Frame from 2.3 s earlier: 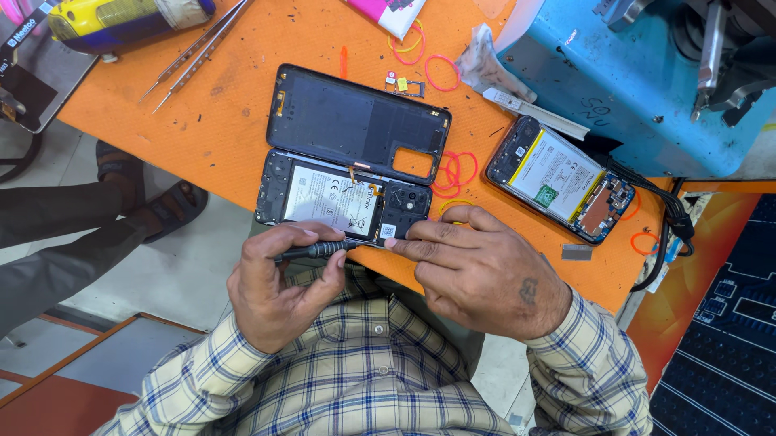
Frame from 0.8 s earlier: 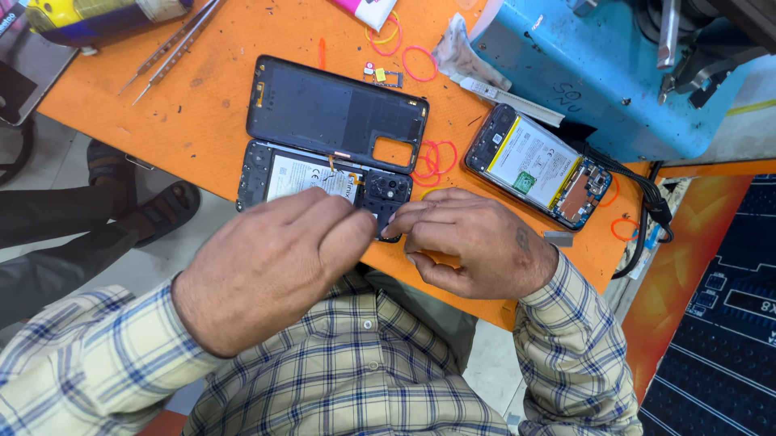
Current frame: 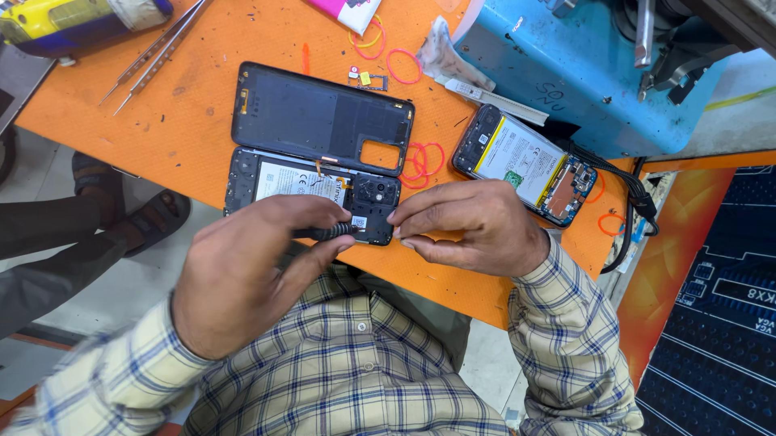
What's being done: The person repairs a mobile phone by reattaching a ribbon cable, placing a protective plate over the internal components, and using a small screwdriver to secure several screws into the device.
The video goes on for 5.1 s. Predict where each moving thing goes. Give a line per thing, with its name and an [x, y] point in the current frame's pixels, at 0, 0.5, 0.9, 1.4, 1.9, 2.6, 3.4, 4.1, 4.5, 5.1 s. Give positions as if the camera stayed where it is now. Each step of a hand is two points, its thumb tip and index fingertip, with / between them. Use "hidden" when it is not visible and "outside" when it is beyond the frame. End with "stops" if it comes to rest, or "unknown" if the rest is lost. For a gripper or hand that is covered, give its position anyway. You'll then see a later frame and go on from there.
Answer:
small black precision screwdriver: [330, 231] [339, 241] [340, 242] [342, 240] [343, 240] [370, 254] hidden hidden hidden hidden
left hand: [343, 256]/[330, 223] [361, 250]/[322, 224] [363, 251]/[324, 224] [364, 250]/[326, 222] [367, 250]/[327, 223] [375, 265]/[362, 236] [378, 284]/[399, 252] [383, 278]/[404, 240] [383, 280]/[408, 241] [398, 286]/[416, 254]
right hand: [411, 243]/[406, 230] [414, 240]/[409, 225] [415, 241]/[411, 226] [414, 242]/[411, 227] [413, 245]/[413, 231] [421, 250]/[426, 239] [421, 256]/[398, 222] stops

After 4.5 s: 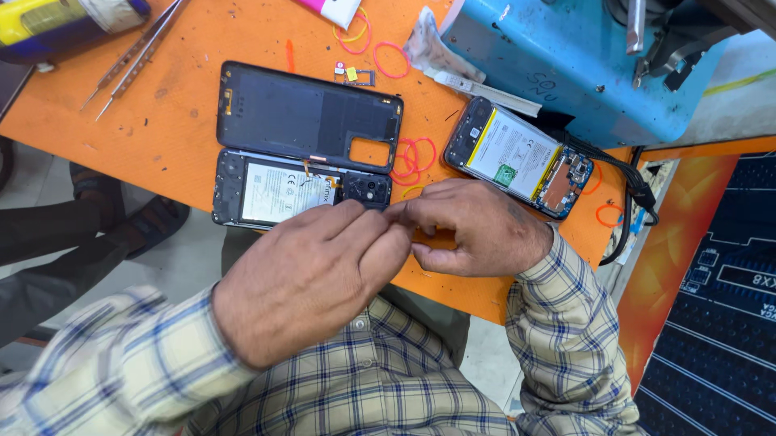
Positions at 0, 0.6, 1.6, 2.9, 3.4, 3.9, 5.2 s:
left hand: [372, 283]/[396, 243] [387, 289]/[405, 256] [356, 247]/[320, 215] [321, 251]/[339, 205] [328, 247]/[342, 204] [350, 228]/[339, 202] [327, 247]/[350, 206]
right hand: [416, 253]/[391, 221] [415, 258]/[390, 222] [404, 232]/[404, 219] [411, 213]/[408, 189] [430, 171]/[434, 147] [416, 170]/[418, 139] [391, 173]/[407, 89]

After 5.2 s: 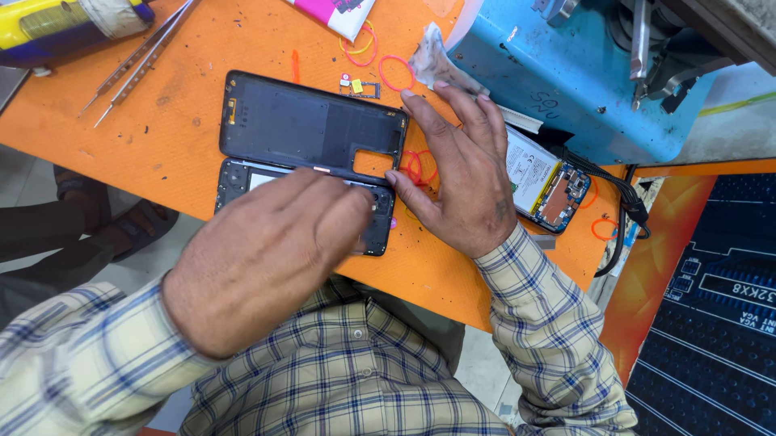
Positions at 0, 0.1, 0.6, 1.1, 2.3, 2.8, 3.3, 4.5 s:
small black precision screwdriver: hidden hidden [258, 146] [360, 82] [400, 58] [346, 49] [360, 164] [365, 176]
black phone back cover: [314, 126] [314, 126] [313, 122] [342, 163] [362, 143] [342, 144] [311, 119] [311, 119]
tiny black screw: hidden hidden hidden hidden hidden [418, 93] [426, 194] hidden
left hand: [332, 251]/[356, 211] [330, 248]/[350, 211] [289, 174]/[243, 135] [376, 100]/[362, 56] [414, 72]/[398, 29] [384, 72]/[342, 20] [387, 183]/[358, 142] [389, 196]/[361, 156]
right hand: [392, 178]/[411, 95] [391, 178]/[410, 95] [395, 182]/[412, 135] [407, 199]/[411, 181] [407, 180]/[415, 156] [400, 159]/[416, 107] [417, 215]/[423, 175] [420, 215]/[429, 201]

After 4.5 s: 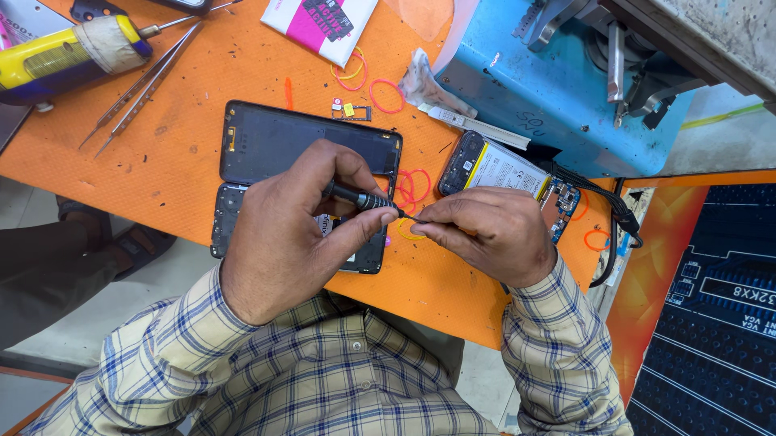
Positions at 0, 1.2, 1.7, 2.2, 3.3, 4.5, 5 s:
small black precision screwdriver: [363, 199] [350, 204] [371, 236] hidden hidden [361, 227] [351, 233]
left hand: [387, 217]/[358, 180] [378, 219]/[348, 179] [379, 255]/[366, 220] [390, 264]/[400, 237] [385, 255]/[401, 222] [377, 252]/[364, 218] [372, 243]/[343, 214]

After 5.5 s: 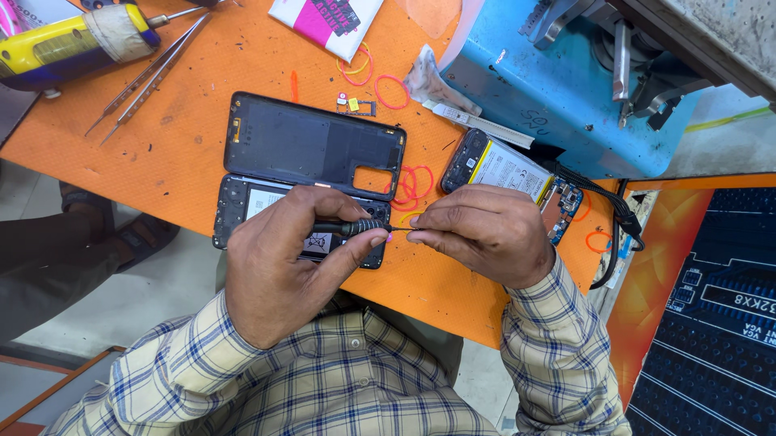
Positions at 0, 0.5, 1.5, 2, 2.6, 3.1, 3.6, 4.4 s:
small black precision screwdriver: [353, 228] [353, 229] [357, 241] [356, 240] hidden hidden hidden [379, 254]
left hand: [376, 237]/[345, 206] [373, 239]/[345, 211] [376, 251]/[347, 217] [377, 251]/[349, 220] [353, 248]/[344, 215] [365, 258]/[371, 229] [360, 248]/[370, 224] [376, 266]/[406, 240]

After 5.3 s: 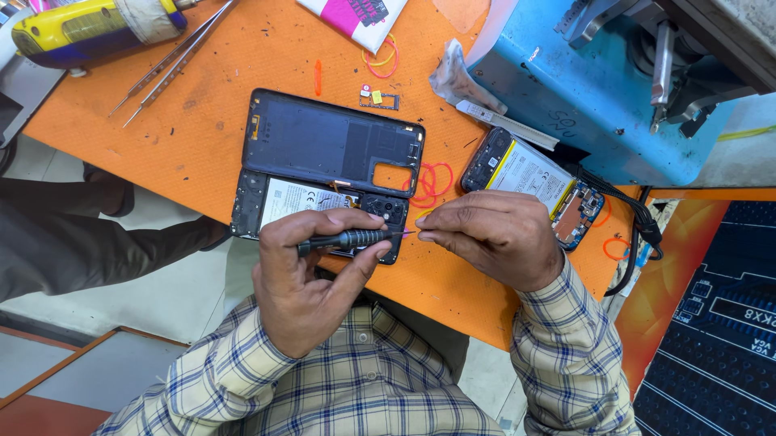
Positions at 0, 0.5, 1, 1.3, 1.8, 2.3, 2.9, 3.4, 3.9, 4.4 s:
small black precision screwdriver: [348, 240] [357, 241] [359, 244] [360, 244] [359, 246] [353, 201] hidden hidden hidden hidden
left hand: [376, 249]/[329, 217] [387, 250]/[342, 221] [386, 254]/[341, 225] [388, 253]/[343, 226] [387, 256]/[338, 226] [365, 213]/[349, 172] [376, 222]/[380, 179] [360, 220]/[382, 178] [356, 220]/[383, 175] [355, 216]/[373, 178]

